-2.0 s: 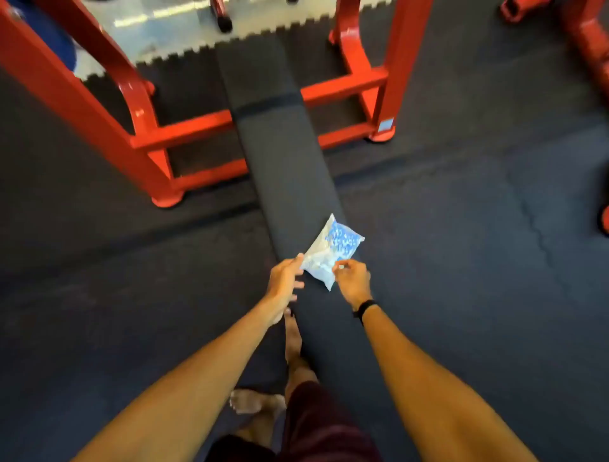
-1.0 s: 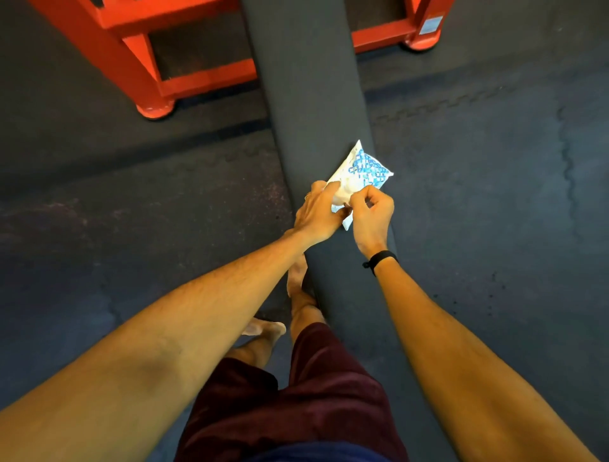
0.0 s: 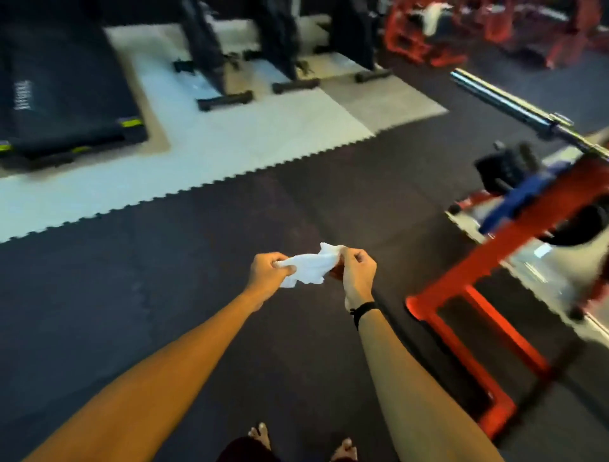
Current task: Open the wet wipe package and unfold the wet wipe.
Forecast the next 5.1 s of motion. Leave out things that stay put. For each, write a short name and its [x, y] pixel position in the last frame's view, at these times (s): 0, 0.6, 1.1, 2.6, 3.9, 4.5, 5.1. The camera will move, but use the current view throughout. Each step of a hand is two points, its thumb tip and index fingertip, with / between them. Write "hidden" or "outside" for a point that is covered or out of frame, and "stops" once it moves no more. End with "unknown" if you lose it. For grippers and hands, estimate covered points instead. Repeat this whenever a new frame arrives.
white wet wipe: [312, 265] [16, 217] outside outside outside outside outside
left hand: [293, 269]/[293, 268] outside outside outside outside outside outside
right hand: [342, 251]/[339, 256] outside/[21, 192] outside outside outside outside outside

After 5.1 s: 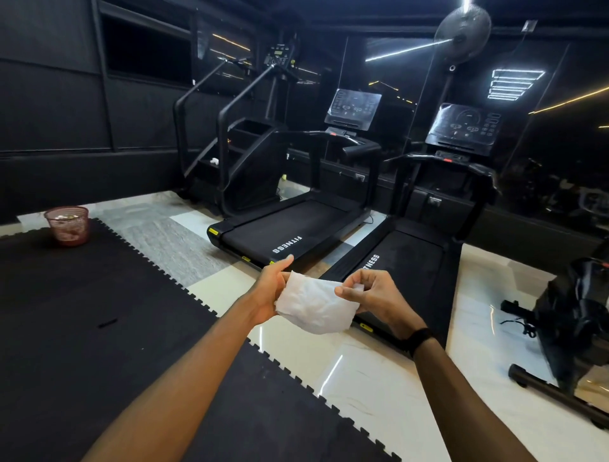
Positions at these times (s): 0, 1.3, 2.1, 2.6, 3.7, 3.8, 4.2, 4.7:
white wet wipe: [317, 303] [283, 217] [240, 187] [236, 167] [262, 156] [266, 158] [287, 144] [281, 124]
left hand: [297, 263]/[315, 290] [280, 206]/[277, 214] [228, 167]/[237, 174] [233, 161]/[234, 160] [258, 152]/[259, 153] [264, 154]/[265, 155] [285, 140]/[285, 141] [279, 119]/[280, 120]
right hand: [335, 289]/[344, 291] [283, 214]/[282, 214] [236, 182]/[238, 188] [236, 153]/[232, 164] [264, 153]/[263, 153] [267, 155]/[267, 156] [289, 142]/[290, 142] [283, 121]/[282, 122]

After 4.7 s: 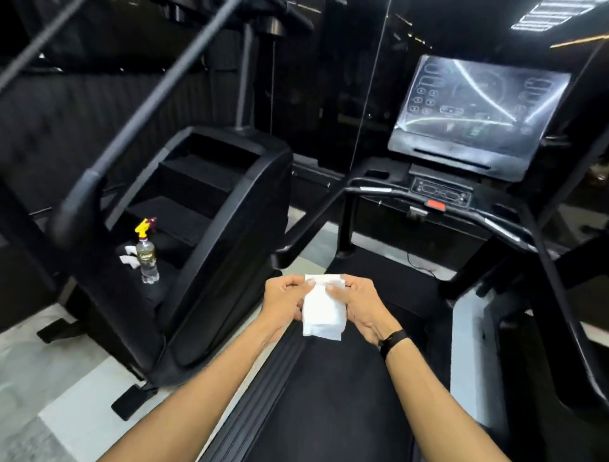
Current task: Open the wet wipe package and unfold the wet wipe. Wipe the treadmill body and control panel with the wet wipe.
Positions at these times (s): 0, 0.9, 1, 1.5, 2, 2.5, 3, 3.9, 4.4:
white wet wipe: [324, 307] [333, 249] [351, 246] [561, 294] outside [605, 369] outside outside [608, 367]
left hand: [311, 283]/[313, 285] [327, 230]/[327, 232] [347, 225]/[347, 229] [532, 274]/[530, 279] [592, 326]/[603, 328] [603, 334]/[608, 337] outside outside outside
right hand: [327, 290]/[322, 284] [339, 236]/[335, 237] [358, 233]/[353, 232] [577, 292]/[573, 287] outside [607, 355]/[593, 380] outside/[603, 391] [587, 335]/[597, 356] [577, 333]/[588, 349]

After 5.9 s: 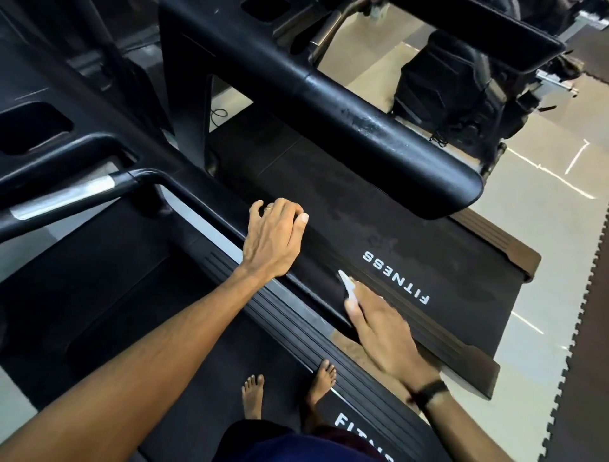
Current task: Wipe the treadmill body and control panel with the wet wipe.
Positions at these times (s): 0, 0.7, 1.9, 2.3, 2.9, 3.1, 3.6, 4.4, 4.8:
white wet wipe: [347, 284] [335, 277] hidden [287, 251] [289, 251] [285, 246] [277, 235] [242, 215] [225, 205]
left hand: [299, 213]/[297, 217] [301, 211]/[295, 209] [248, 173]/[239, 168] [246, 171]/[237, 167] [245, 169]/[236, 167] [244, 169]/[236, 167] [232, 173]/[218, 161] [188, 139]/[171, 135] [158, 131]/[138, 128]
right hand: [348, 299]/[343, 283] [337, 265]/[332, 276] [290, 238]/[302, 242] [266, 290]/[277, 244] [274, 295]/[279, 245] [290, 236]/[293, 241] [265, 256]/[274, 223] [244, 192]/[258, 209] [200, 253]/[207, 214]

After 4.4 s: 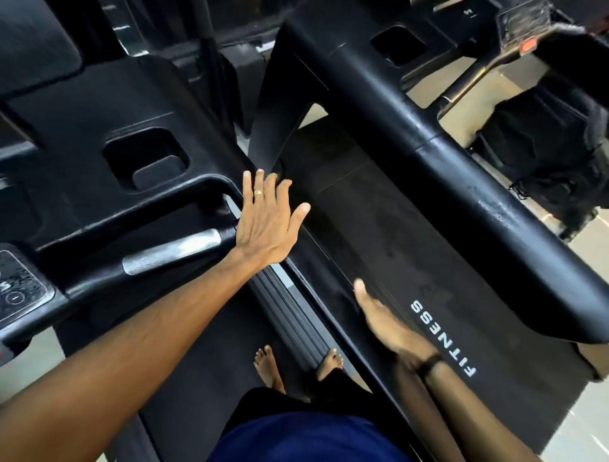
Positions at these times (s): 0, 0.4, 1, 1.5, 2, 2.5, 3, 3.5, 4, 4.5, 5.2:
white wet wipe: [351, 313] [334, 296] [305, 248] [267, 197] [275, 224] [310, 248] [270, 204] [241, 155] [270, 184] [248, 174] [229, 156]
left hand: [303, 202]/[281, 186] [276, 190]/[251, 176] [260, 186]/[227, 171] [217, 167]/[194, 156] [211, 164]/[194, 157] [209, 160]/[195, 159] [208, 165]/[206, 166] [182, 156]/[190, 154] [186, 138]/[176, 134] [174, 135]/[161, 127] [159, 163]/[157, 162]
right hand: [355, 280]/[351, 283] [304, 357]/[311, 299] [273, 291]/[286, 239] [248, 222]/[251, 186] [265, 257]/[256, 222] [310, 269]/[304, 237] [241, 234]/[254, 194] [216, 168]/[239, 153] [255, 175]/[267, 180] [222, 198]/[239, 168] [211, 181]/[220, 150]

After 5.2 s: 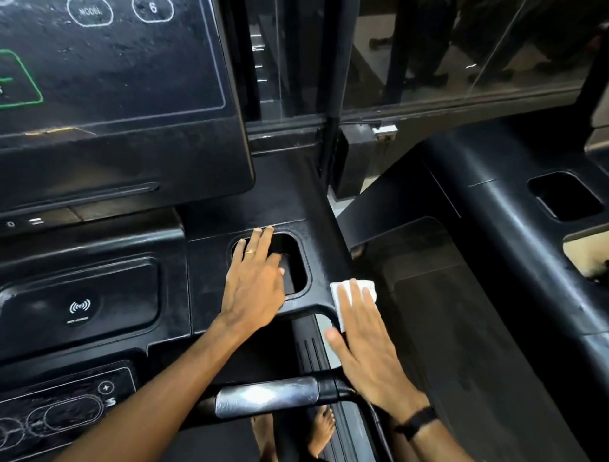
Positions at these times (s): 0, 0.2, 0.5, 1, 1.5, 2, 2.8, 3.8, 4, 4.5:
white wet wipe: [353, 298] [341, 239] [321, 259] [321, 197] [325, 194] [310, 227] [303, 190] [308, 215] [329, 244] [217, 258]
left hand: [276, 270]/[273, 265] [279, 267]/[274, 263] [275, 256]/[260, 233] [290, 246]/[241, 190] [290, 246]/[240, 193] [291, 244]/[236, 203] [266, 258]/[206, 222] [216, 275]/[180, 244] [214, 263]/[182, 245] [177, 269]/[172, 250]
right hand: [329, 328]/[343, 281] [322, 242]/[341, 231] [285, 299]/[298, 254] [290, 202]/[308, 185] [311, 198]/[322, 189] [293, 254]/[295, 220] [270, 208]/[286, 183] [274, 235]/[298, 206] [272, 249]/[319, 227] [216, 313]/[200, 267]

